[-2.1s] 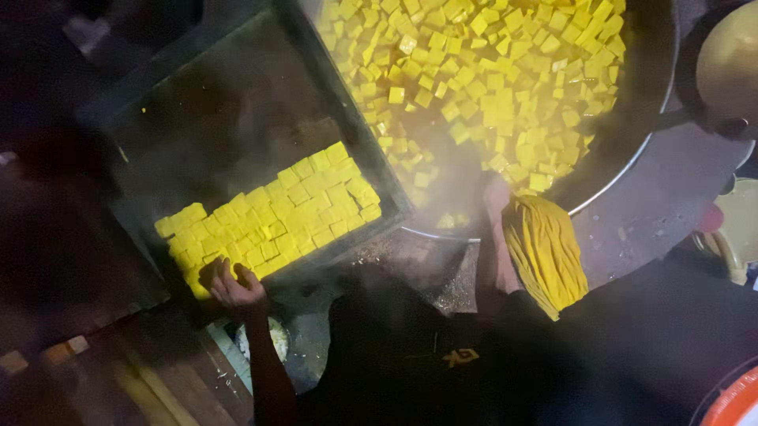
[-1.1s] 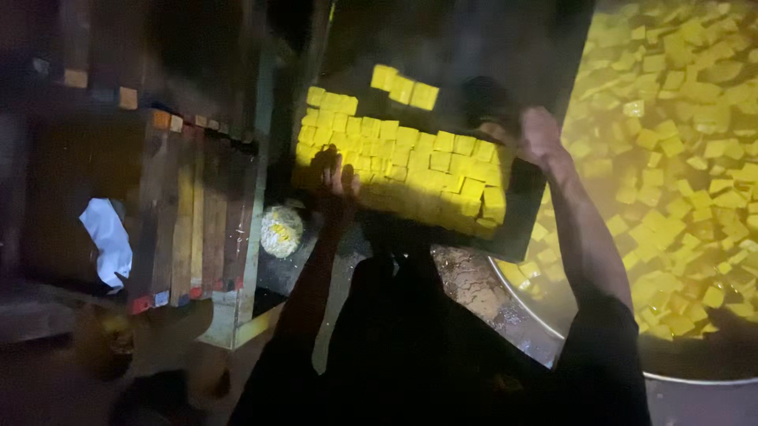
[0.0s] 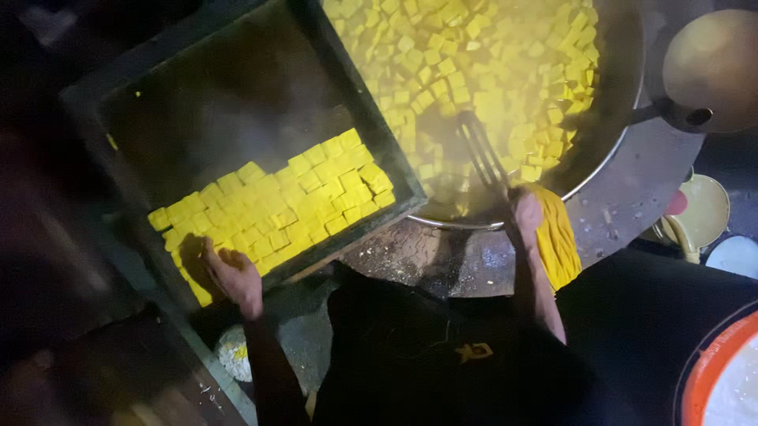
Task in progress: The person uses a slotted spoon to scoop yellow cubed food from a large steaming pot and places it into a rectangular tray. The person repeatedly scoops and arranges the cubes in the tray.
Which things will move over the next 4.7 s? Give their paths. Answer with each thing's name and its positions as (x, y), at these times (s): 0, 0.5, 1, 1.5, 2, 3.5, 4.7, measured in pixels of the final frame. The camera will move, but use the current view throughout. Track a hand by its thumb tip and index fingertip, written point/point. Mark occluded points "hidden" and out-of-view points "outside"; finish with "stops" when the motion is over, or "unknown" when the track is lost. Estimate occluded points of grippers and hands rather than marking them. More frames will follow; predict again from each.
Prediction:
dark slotted spoon: (488, 163) (467, 118) (467, 175) (418, 103) (339, 102) (466, 146) (412, 84)
scoopful of yellow tofu cubes: hidden hidden (451, 154) (392, 81) (278, 162) (278, 162) hidden
scoopful of yellow tofu cubes: hidden hidden hidden hidden hidden (448, 119) (329, 137)
left hand: (232, 250)/(206, 236) (243, 258)/(222, 249) (253, 252)/(229, 240) (233, 268)/(211, 264) (229, 249)/(199, 240) (274, 244)/(261, 237) (313, 173)/(289, 155)
right hand: (511, 186)/(517, 186) (472, 135)/(479, 143) (475, 181)/(483, 193) (451, 141)/(454, 136) (339, 120)/(340, 108) (479, 167)/(485, 170) (445, 108)/(448, 100)

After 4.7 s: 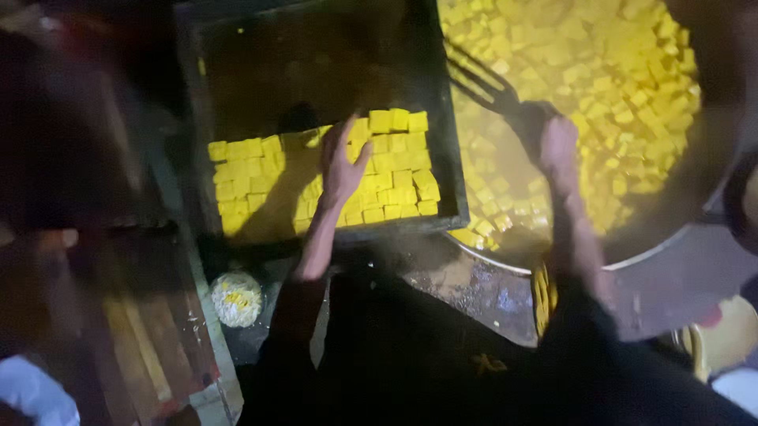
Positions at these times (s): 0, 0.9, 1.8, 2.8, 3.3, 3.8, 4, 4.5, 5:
dark slotted spoon: (490, 91) (492, 171) (525, 149) (287, 103) (301, 108) (505, 163) (499, 192) (502, 158) (495, 145)
scoopful of yellow tofu cubes: hidden hidden (529, 106) (180, 134) (214, 138) (210, 128) stops
left hand: (367, 146)/(352, 121) (320, 189)/(304, 170) (309, 202)/(293, 191) (202, 183)/(175, 172) (194, 139)/(187, 119) (234, 202)/(221, 186) (267, 202)/(254, 187) (284, 210)/(273, 197) (291, 208)/(280, 194)
right hand: (515, 124)/(521, 117) (485, 181)/(488, 184) (527, 159)/(533, 163) (313, 106)/(320, 103) (330, 125)/(337, 118) (513, 192)/(519, 195) (516, 215)/(519, 223) (501, 178)/(509, 185) (495, 181)/(499, 187)

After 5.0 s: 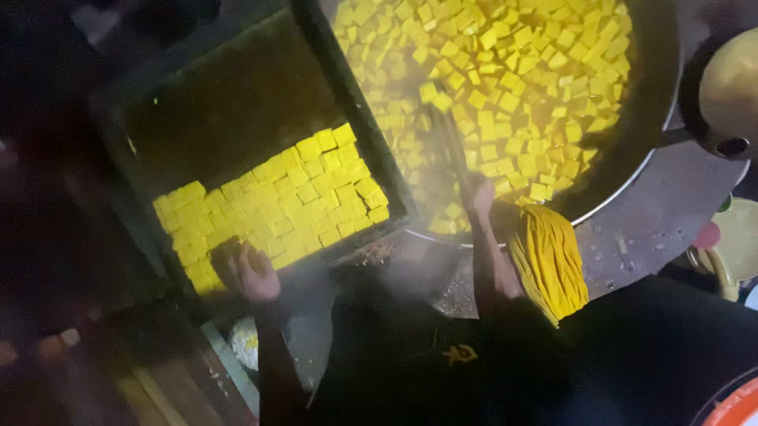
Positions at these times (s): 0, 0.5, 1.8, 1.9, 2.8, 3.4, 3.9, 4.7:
dark slotted spoon: (451, 142) (471, 176) (311, 120) (311, 126) (481, 161) (497, 151) (490, 111) (332, 130)
scoopful of yellow tofu cubes: (436, 97) hidden (213, 183) (215, 183) (247, 179) hidden hidden hidden
scoopful of yellow tofu cubes: hidden hidden hidden hidden hidden (478, 120) (462, 82) (285, 162)
left hand: (261, 255)/(245, 244) (265, 255)/(251, 244) (194, 193)/(179, 179) (197, 186)/(184, 172) (273, 235)/(263, 219) (301, 232)/(292, 218) (307, 229)/(297, 216) (224, 211)/(206, 199)
right hand: (460, 177)/(467, 182) (464, 177)/(473, 187) (333, 145)/(345, 139) (329, 150)/(338, 141) (494, 179)/(501, 184) (499, 175)/(509, 184) (507, 135)/(512, 132) (329, 138)/(334, 128)

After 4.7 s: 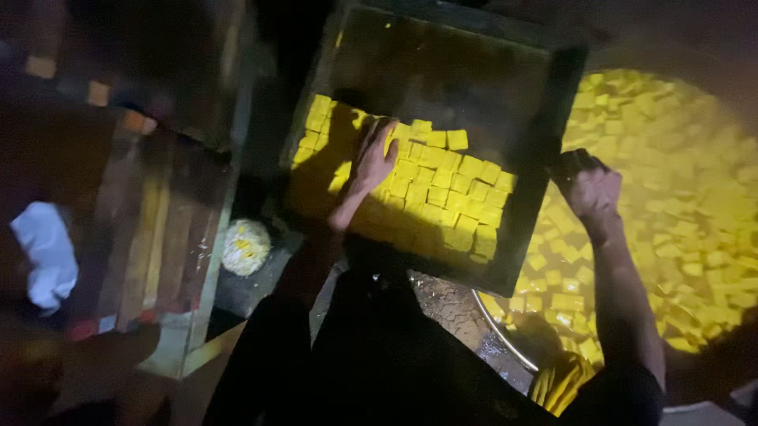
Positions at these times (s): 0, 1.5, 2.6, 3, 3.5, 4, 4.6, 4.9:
dark slotted spoon: (554, 166) (633, 210) (588, 280) (614, 228) (629, 274) (563, 292) (589, 250) (588, 245)
scoopful of yellow tofu cubes: hidden (639, 164) (536, 157) (536, 157) hidden hidden hidden hidden
yellow tofu cube: hidden hidden hidden (612, 170) (538, 154) stops
left hand: (396, 142)/(394, 120) (449, 192)/(454, 174) (509, 184)/(510, 156) (454, 174)/(457, 154) (539, 159)/(548, 130) (477, 173)/(483, 154) (394, 198)/(389, 180) (413, 196)/(409, 184)
right hand: (546, 169)/(557, 165) (640, 259)/(644, 259) (599, 312)/(596, 312) (617, 279)/(614, 279) (623, 326)/(620, 332) (563, 327)/(562, 330) (578, 280)/(582, 278) (592, 258)/(592, 259)

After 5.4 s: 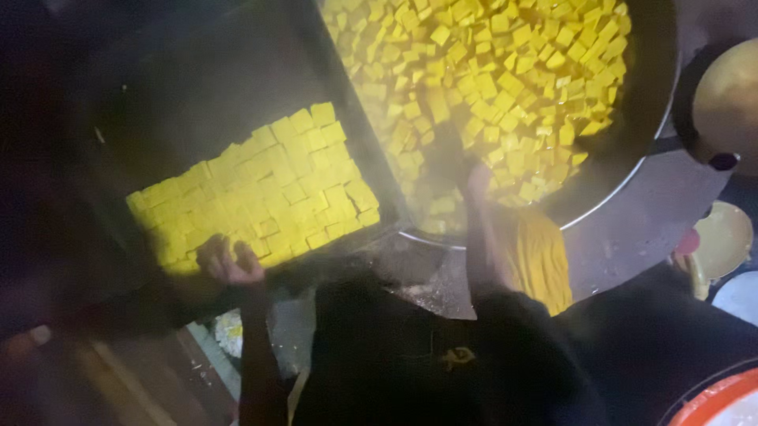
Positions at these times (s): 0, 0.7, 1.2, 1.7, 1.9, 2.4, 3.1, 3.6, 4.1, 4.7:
dark slotted spoon: (450, 140) (270, 140) (239, 160) (484, 171) (467, 180) (402, 104) (292, 122) (302, 140) (472, 178) (429, 99)
scoopful of yellow tofu cubes: (437, 104) (116, 184) (108, 216) (120, 207) (120, 207) (120, 207) hidden hidden hidden hidden
scoopful of yellow tofu cubes: hidden hidden hidden hidden hidden (357, 70) (170, 189) hidden hidden hidden
left hand: (240, 248)/(231, 245) (114, 250)/(83, 243) (132, 217)/(109, 207) (169, 221)/(147, 203) (189, 229)/(163, 217) (192, 232)/(170, 222) (160, 237)/(141, 229) (203, 179)/(197, 173) (200, 233)/(188, 226) (210, 209)/(191, 198)
right hand: (457, 166)/(463, 165) (277, 137)/(280, 133) (266, 167)/(251, 149) (493, 204)/(506, 218) (479, 208)/(490, 213) (440, 146)/(449, 140) (325, 137)/(330, 130) (322, 148)/(307, 135) (486, 215)/(493, 220) (457, 147)/(465, 147)

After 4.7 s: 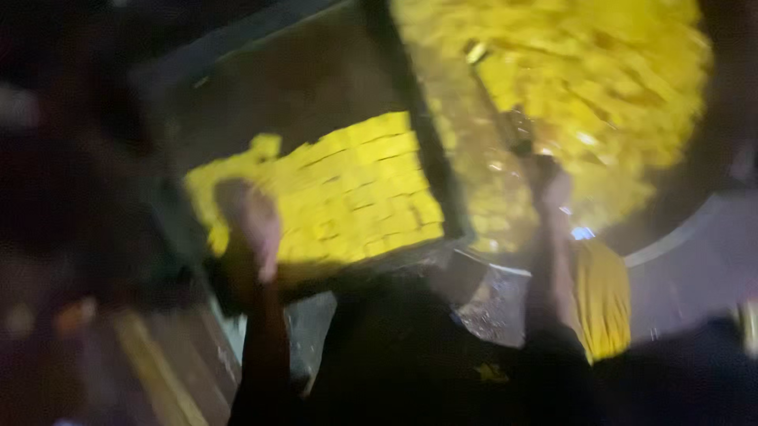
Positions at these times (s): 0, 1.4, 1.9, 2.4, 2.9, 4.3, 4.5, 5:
dark slotted spoon: (502, 109) (421, 129) (544, 165) (500, 202) (524, 165) (530, 189) (541, 164) (319, 204)
yellow tofu cube: hidden hidden hidden hidden hidden hidden (551, 123) (246, 174)
left hand: (272, 194)/(256, 182) (274, 67)/(254, 53) (327, 134)/(345, 120) (321, 189)/(316, 171) (323, 192)/(318, 173) (347, 197)/(346, 182) (343, 199)/(341, 185) (319, 278)/(311, 269)
right hand: (526, 161)/(532, 162) (428, 145)/(435, 138) (547, 219)/(547, 219) (508, 224)/(510, 227) (524, 181)/(534, 190) (526, 207)/(534, 217) (538, 199)/(546, 208) (360, 223)/(373, 213)

